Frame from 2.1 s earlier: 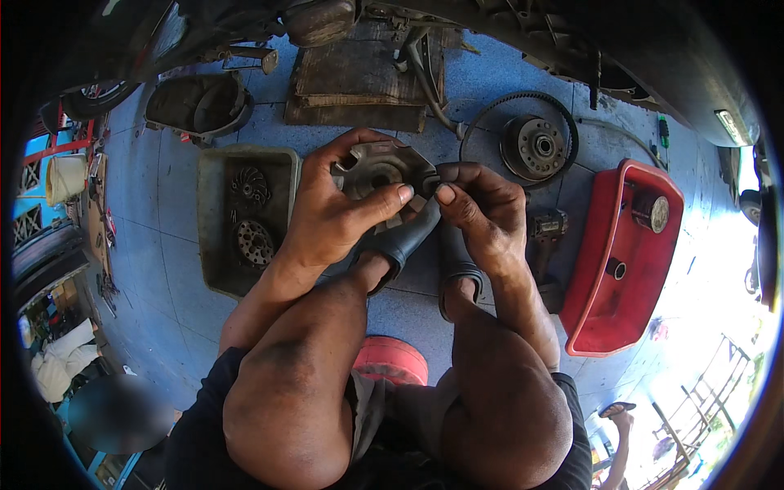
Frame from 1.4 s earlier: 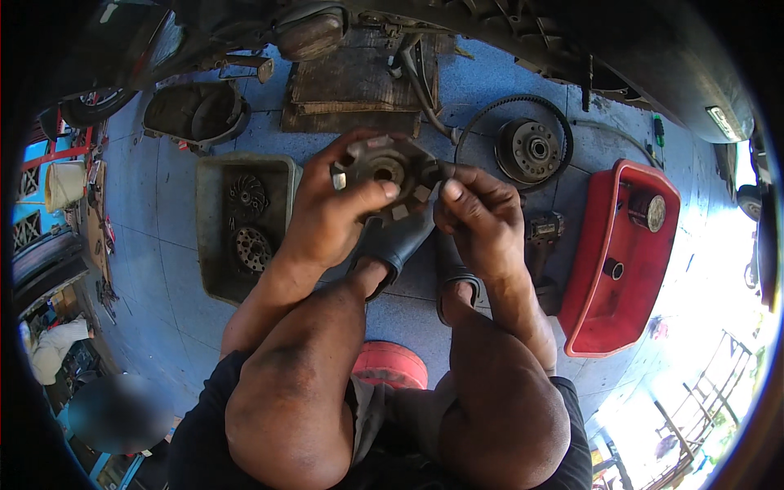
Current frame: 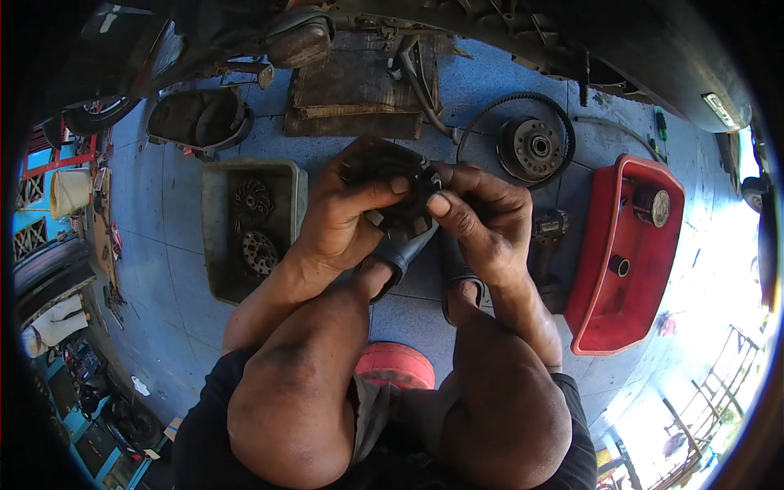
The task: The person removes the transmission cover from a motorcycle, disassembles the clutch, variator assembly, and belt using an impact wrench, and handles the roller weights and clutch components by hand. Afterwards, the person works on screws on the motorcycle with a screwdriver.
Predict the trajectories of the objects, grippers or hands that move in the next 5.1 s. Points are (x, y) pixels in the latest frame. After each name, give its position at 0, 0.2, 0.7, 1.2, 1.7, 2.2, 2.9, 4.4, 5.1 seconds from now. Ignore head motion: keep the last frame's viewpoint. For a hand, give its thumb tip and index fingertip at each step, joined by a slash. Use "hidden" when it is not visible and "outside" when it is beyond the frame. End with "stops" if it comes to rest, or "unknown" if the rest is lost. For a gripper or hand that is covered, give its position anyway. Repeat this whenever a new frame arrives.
variator ramp plate: (392, 184) (393, 186) (407, 193) (368, 188) (287, 196) (279, 196) stops
silver variator pulley: hidden hidden hidden hidden (345, 180) (345, 180) (355, 176) (365, 154) (356, 165)
bunch of roller weights: hidden hidden hidden hidden (345, 180) (345, 180) hidden (403, 159) (424, 158)
left hand: (397, 183)/(400, 154) (395, 188)/(404, 158) (354, 134)/(415, 145) (352, 155)/(372, 157) (272, 179)/(272, 179) (308, 188)/(323, 198) (368, 175)/(342, 156) (350, 152)/(354, 144) (363, 165)/(354, 161)
right hand: (427, 205)/(423, 174) (423, 211)/(422, 179) (441, 183)/(441, 188) (490, 162)/(475, 157) (396, 216)/(382, 201) (344, 237)/(333, 198) (400, 210)/(400, 184) (434, 145)/(410, 140) (471, 129)/(420, 121)

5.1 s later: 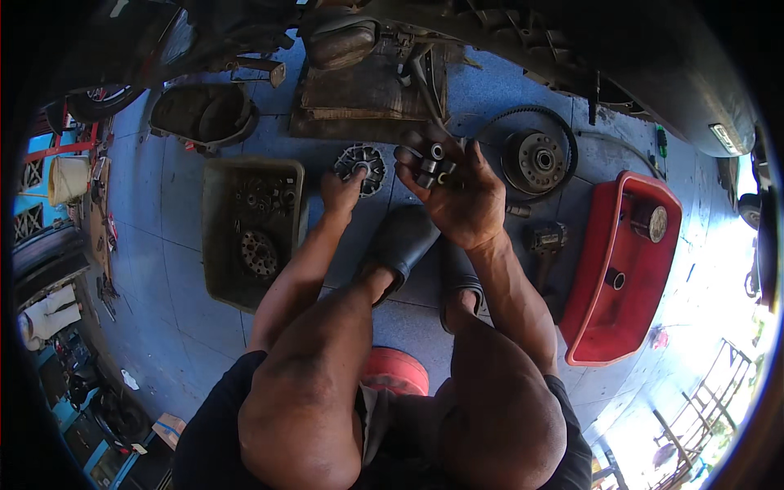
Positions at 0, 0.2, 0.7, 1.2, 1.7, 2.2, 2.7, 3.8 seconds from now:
bunch of roller weights: (432, 168) (435, 173) (411, 197) (267, 210) (294, 220) hidden hidden hidden
clutch and driven pulley assembly: (535, 162) (535, 162) (535, 162) (535, 162) (535, 162) (535, 162) (532, 161) (513, 195)
left hand: (367, 170)/(358, 165) (375, 163)/(353, 153) (400, 171)/(416, 174) (274, 205)/(272, 204) (372, 173)/(364, 157) (272, 197)/(260, 184) (330, 169)/(320, 164) (469, 271)/(470, 145)
right hand: (481, 142)/(431, 130) (485, 143)/(431, 129) (465, 188)/(428, 161) (479, 181)/(474, 182) (461, 187)/(457, 183) (464, 191)/(458, 187) (519, 167)/(563, 136) (515, 230)/(546, 161)

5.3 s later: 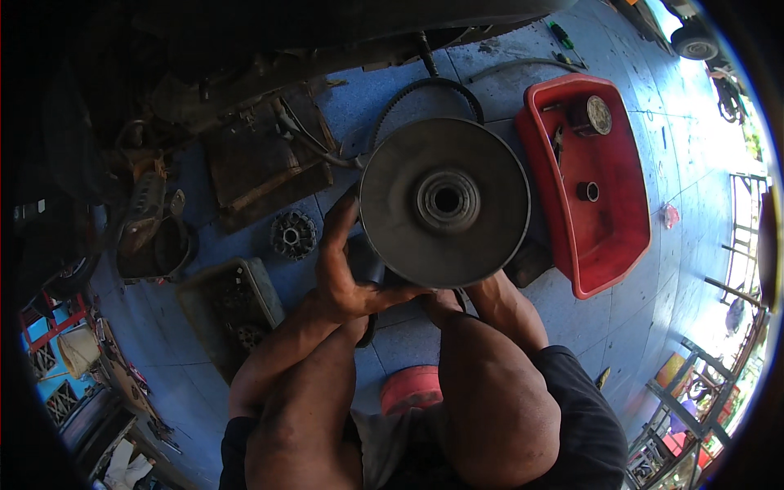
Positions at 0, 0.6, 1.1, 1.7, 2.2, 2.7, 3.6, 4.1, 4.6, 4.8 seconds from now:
clutch and driven pulley assembly: (445, 202) (430, 176) (438, 118) (437, 125) stops
black toothed drive belt: (428, 116) (428, 116) (428, 116) (455, 148) (451, 279) outside hidden (69, 228) (100, 347) (110, 374)
left hand: (424, 288)/(352, 196) (402, 241)/(355, 177) (391, 206)/(391, 184) (412, 218)/(400, 194) unknown
right hand: (501, 207)/(433, 177) (487, 182)/(447, 160) (420, 128)/(457, 90) (505, 129)/(523, 120) (722, 298)/(710, 205) unknown

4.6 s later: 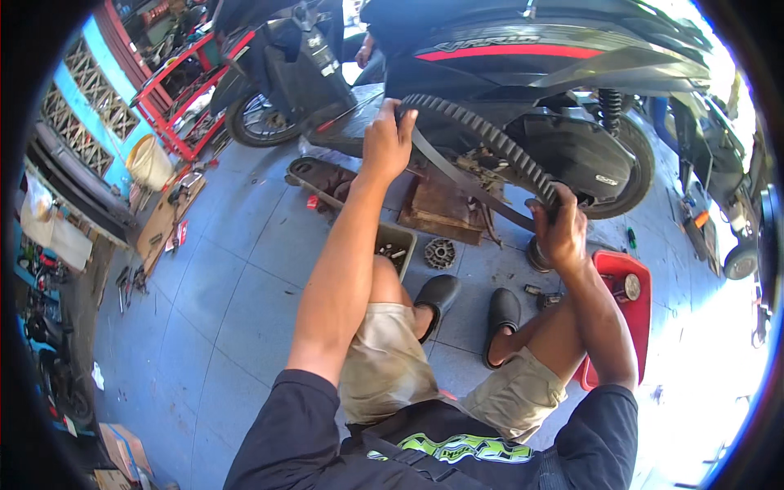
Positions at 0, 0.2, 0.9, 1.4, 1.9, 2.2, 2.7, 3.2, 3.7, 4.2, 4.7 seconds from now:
silver variator pulley: (440, 254) (440, 254) (440, 254) (440, 254) (440, 254) (440, 254) (440, 254) (440, 254) (440, 254) (451, 263) (360, 258)
black toothed drive belt: (478, 162) (473, 167) (487, 161) (479, 169) (511, 176) (484, 170) (348, 104) hidden hidden hidden hidden
left hand: (416, 111)/(400, 105) (415, 121)/(408, 109) (413, 130)/(409, 114) (413, 114)/(412, 123) (537, 246)/(453, 172) (515, 236)/(438, 175) (360, 99)/(335, 106) (370, 110)/(354, 116) (444, 229)/(440, 220) (458, 272)/(438, 255) (366, 252)/(336, 257)
right hand: (533, 204)/(554, 179) (526, 218)/(546, 194) (551, 198)/(568, 180) (541, 189)/(555, 167) (539, 185)/(560, 146) (510, 195)/(532, 143) (533, 264)/(528, 230) (539, 263)/(536, 233) (557, 263)/(552, 224) (577, 266)/(576, 236) (574, 268)/(576, 235)

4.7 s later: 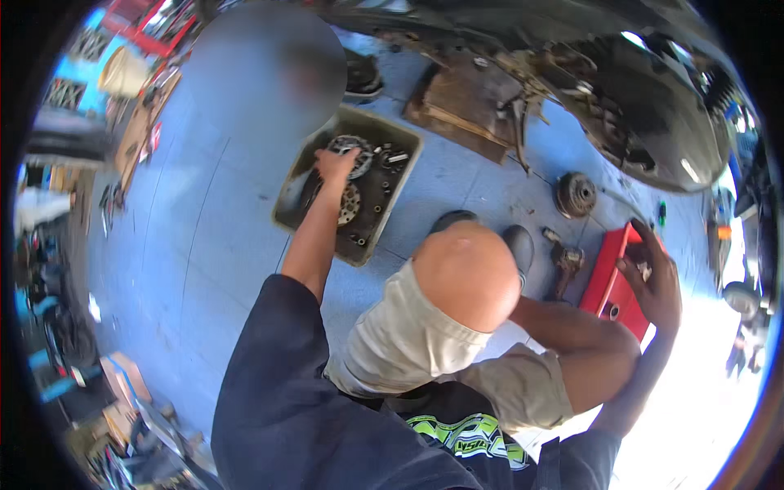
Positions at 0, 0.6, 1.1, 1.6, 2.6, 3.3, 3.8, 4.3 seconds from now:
left hand: (357, 151)/(320, 154) (581, 101)/(581, 62) (561, 97)/(569, 69) (380, 262)/(385, 251) (401, 244)/(400, 240) (374, 254)/(368, 254) unknown
right hand: (623, 265)/(639, 222) (567, 261)/(584, 207) (636, 273)/(644, 265) (532, 320)/(541, 317) (603, 280)/(603, 282) (656, 229)/(656, 227) (657, 220)/(654, 229) (680, 235)/(680, 230)

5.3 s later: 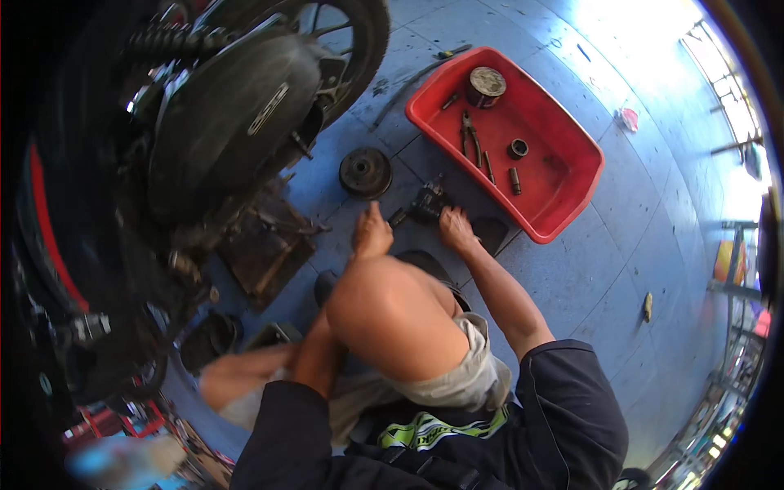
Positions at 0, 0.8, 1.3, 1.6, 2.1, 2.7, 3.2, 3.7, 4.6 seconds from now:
clutch and driven pulley assembly: (365, 173) (365, 173) (361, 177) (352, 231) (248, 271) hidden hidden hidden hidden
green-handled screwdriver: hidden (503, 146) (516, 160) (522, 171) (580, 214) (200, 174) (217, 149) (242, 124) (240, 141)
cordless impact wrench: (453, 219) (515, 152) (487, 187) stops
left hand: (384, 225)/(376, 206) (460, 168)/(444, 144) (394, 188)/(370, 150) (376, 246)/(360, 190) (275, 268)/(234, 261) (194, 114)/(219, 112) (204, 88)/(226, 82) (208, 82)/(228, 78) (207, 88)/(218, 81)
right hand: (446, 220)/(449, 213) (516, 156)/(521, 147) (518, 175)/(531, 172) (521, 186)/(537, 185) (564, 208)/(583, 184) (216, 197)/(217, 133) (230, 169)/(225, 126) (217, 160)/(239, 117) (220, 162)/(230, 131)

